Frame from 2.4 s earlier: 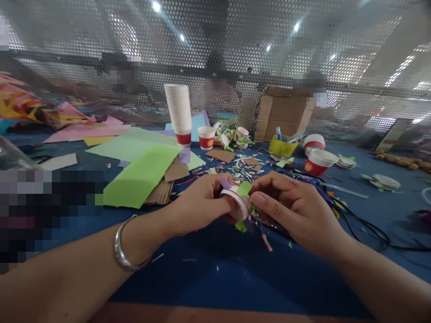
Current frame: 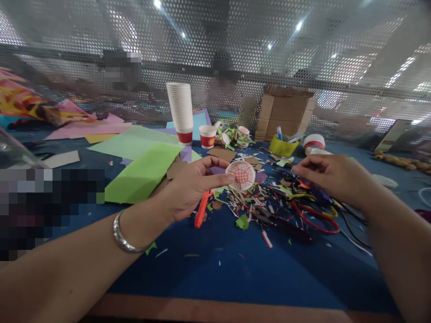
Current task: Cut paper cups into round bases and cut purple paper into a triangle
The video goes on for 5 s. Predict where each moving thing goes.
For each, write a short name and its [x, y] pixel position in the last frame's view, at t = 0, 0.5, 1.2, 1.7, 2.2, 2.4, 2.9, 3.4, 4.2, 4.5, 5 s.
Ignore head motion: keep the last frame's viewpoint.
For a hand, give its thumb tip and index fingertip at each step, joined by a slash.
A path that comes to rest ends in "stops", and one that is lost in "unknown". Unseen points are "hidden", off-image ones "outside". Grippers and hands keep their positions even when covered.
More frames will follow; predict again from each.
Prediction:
round paper cup base with red shell pattern and purple tabs: [240, 176] [235, 168] [237, 177] [236, 184] [231, 181] [226, 177] [226, 184] [226, 187] [225, 187] [225, 184] [222, 175]
blue hot glue gun: [318, 192] [317, 190] [333, 143] [338, 136] [328, 148] [315, 161] [306, 173] [305, 176] [301, 177] [300, 177] [305, 177]
left hand: [238, 177]/[230, 168] [233, 170]/[227, 165] [235, 180]/[227, 169] [238, 182]/[226, 158] [232, 179]/[227, 157] [225, 174]/[222, 155] [228, 180]/[226, 159] [227, 182]/[226, 164] [225, 185]/[226, 167] [225, 181]/[225, 164] [224, 172]/[219, 160]
right hand: [293, 169]/[297, 176] [303, 184]/[324, 195] [330, 153]/[338, 156] [334, 150]/[333, 161] [314, 166]/[308, 175] [294, 182]/[304, 197] [284, 195]/[282, 198] [284, 196]/[281, 196] unknown

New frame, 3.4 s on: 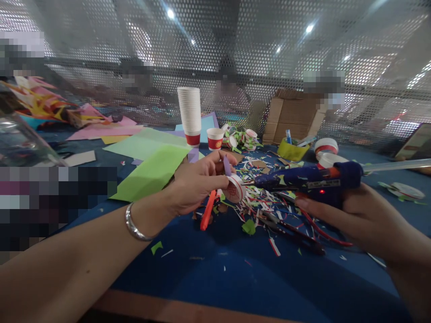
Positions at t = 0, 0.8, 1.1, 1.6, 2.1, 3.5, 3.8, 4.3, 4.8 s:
round paper cup base with red shell pattern and purple tabs: [234, 189] [233, 190] [233, 187] [230, 177] [231, 181] [230, 180] [230, 180] [234, 185] [235, 190]
blue hot glue gun: [319, 181] [315, 182] [314, 182] [319, 182] [320, 183] [323, 177] [320, 167] [313, 173] [315, 193]
left hand: [234, 185]/[233, 166] [233, 187]/[233, 170] [232, 184]/[232, 167] [232, 175]/[227, 162] [231, 178]/[229, 164] [231, 177]/[228, 164] [231, 178]/[229, 164] [232, 181]/[231, 171] [233, 184]/[234, 174]

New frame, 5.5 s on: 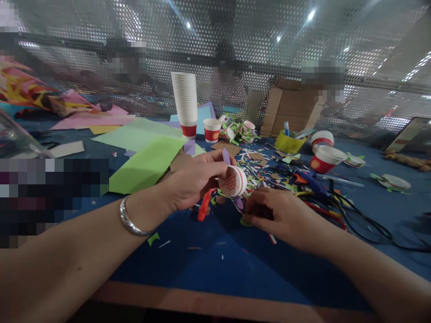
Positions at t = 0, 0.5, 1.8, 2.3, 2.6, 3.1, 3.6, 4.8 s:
round paper cup base with red shell pattern and purple tabs: [233, 182] [237, 197] [244, 204] [236, 182] [236, 181] [236, 184] [245, 192] [246, 192]
small green paper leg: [246, 218] [265, 190] [254, 189] [244, 168] [244, 167] [244, 168] [250, 175] [250, 174]
small green paper leg: [244, 222] [244, 222] [244, 222] [244, 222] [243, 221] [259, 201] [267, 192] [268, 184]
left hand: [232, 176]/[231, 167] [236, 190]/[240, 181] [247, 201]/[245, 190] [233, 179]/[232, 166] [234, 179]/[231, 166] [236, 179]/[233, 168] [245, 192]/[239, 175] [246, 191]/[238, 175]
right hand: [247, 217]/[249, 217] [266, 184]/[272, 193] [252, 195]/[257, 194] [250, 213]/[251, 213] [250, 219]/[247, 218] [262, 201]/[263, 204] [263, 190]/[266, 194] [257, 200]/[261, 194]

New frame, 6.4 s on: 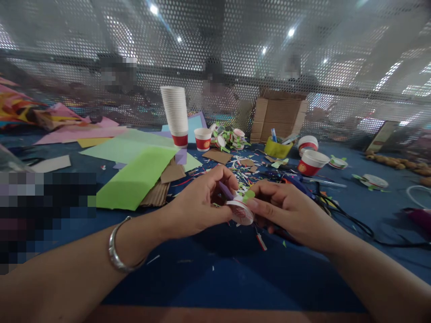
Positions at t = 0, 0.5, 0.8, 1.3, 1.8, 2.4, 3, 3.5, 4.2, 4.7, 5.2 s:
round paper cup base with red shell pattern and purple tabs: [240, 212] [238, 200] [238, 200] [241, 207] [240, 196] [234, 191] [230, 187] [232, 189] [236, 188] [238, 188] [235, 181]
small green paper leg: [238, 197] [240, 181] [240, 181] [238, 185] [229, 180] hidden hidden hidden hidden hidden hidden
small green paper leg: [249, 195] [254, 193] [252, 192] [251, 188] [245, 178] hidden hidden hidden hidden hidden hidden
left hand: [242, 211]/[235, 192] [238, 203]/[230, 184] [238, 204]/[229, 183] [241, 208]/[232, 182] [244, 201]/[230, 172] [234, 190]/[226, 173] [229, 184]/[224, 174] [233, 184]/[228, 175] [238, 185]/[229, 173] [238, 185]/[229, 173] [234, 180]/[226, 172]
right hand: [242, 206]/[246, 213] [251, 189]/[252, 202] [250, 195]/[254, 205] [253, 191]/[255, 206] [251, 185]/[255, 193] [251, 184]/[255, 197] [245, 189]/[247, 199] [245, 190]/[247, 202] [251, 188]/[255, 201] [253, 187]/[260, 199] [248, 190]/[252, 202]

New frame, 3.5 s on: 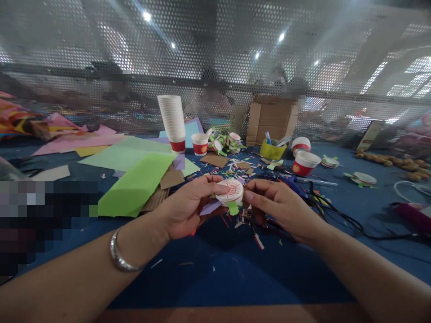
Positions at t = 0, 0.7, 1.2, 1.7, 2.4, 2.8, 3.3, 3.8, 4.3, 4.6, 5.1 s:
round paper cup base with red shell pattern and purple tabs: [230, 192] [233, 191] [235, 191] [232, 185] [237, 194] [239, 197] [229, 188] [227, 183] [221, 183] [221, 184] [224, 187]
left hand: [230, 187]/[225, 179] [234, 188]/[226, 177] [235, 188]/[226, 177] [231, 184]/[223, 176] [238, 188]/[227, 178] [243, 192]/[231, 179] [231, 181]/[213, 170] [234, 184]/[215, 171] [230, 182]/[213, 172] [230, 182]/[213, 173] [232, 184]/[217, 174]
right hand: [241, 192]/[244, 204] [246, 191]/[251, 202] [248, 190]/[255, 201] [244, 193]/[248, 204] [249, 183]/[253, 201] [252, 183]/[255, 203] [238, 198]/[240, 198] [232, 206]/[238, 214] [233, 209]/[244, 216] [236, 205]/[246, 214] [237, 203]/[248, 213]

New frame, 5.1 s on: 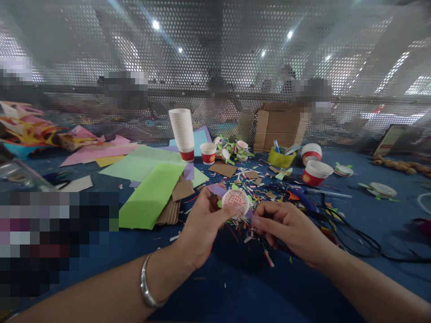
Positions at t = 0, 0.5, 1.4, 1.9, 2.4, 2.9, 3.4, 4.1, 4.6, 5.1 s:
round paper cup base with red shell pattern and purple tabs: [235, 204] [232, 199] [237, 205] [234, 204] [240, 209] [233, 199] [228, 195] [244, 172] [249, 144] [245, 145]
left hand: [243, 202]/[227, 189] [237, 196]/[218, 183] [239, 198]/[220, 185] [236, 198]/[216, 187] [242, 202]/[223, 195] [231, 194]/[217, 183] [227, 190]/[209, 184] [242, 209]/[223, 188] [253, 241]/[253, 209] [257, 248]/[260, 210]
right hand: [248, 220]/[259, 231] [254, 219]/[264, 228] [255, 216]/[264, 228] [254, 210]/[259, 198] [244, 219]/[243, 197] [250, 210]/[248, 185] [240, 206]/[242, 208] [249, 173]/[253, 180] [251, 143]/[253, 140] [244, 139]/[246, 135]

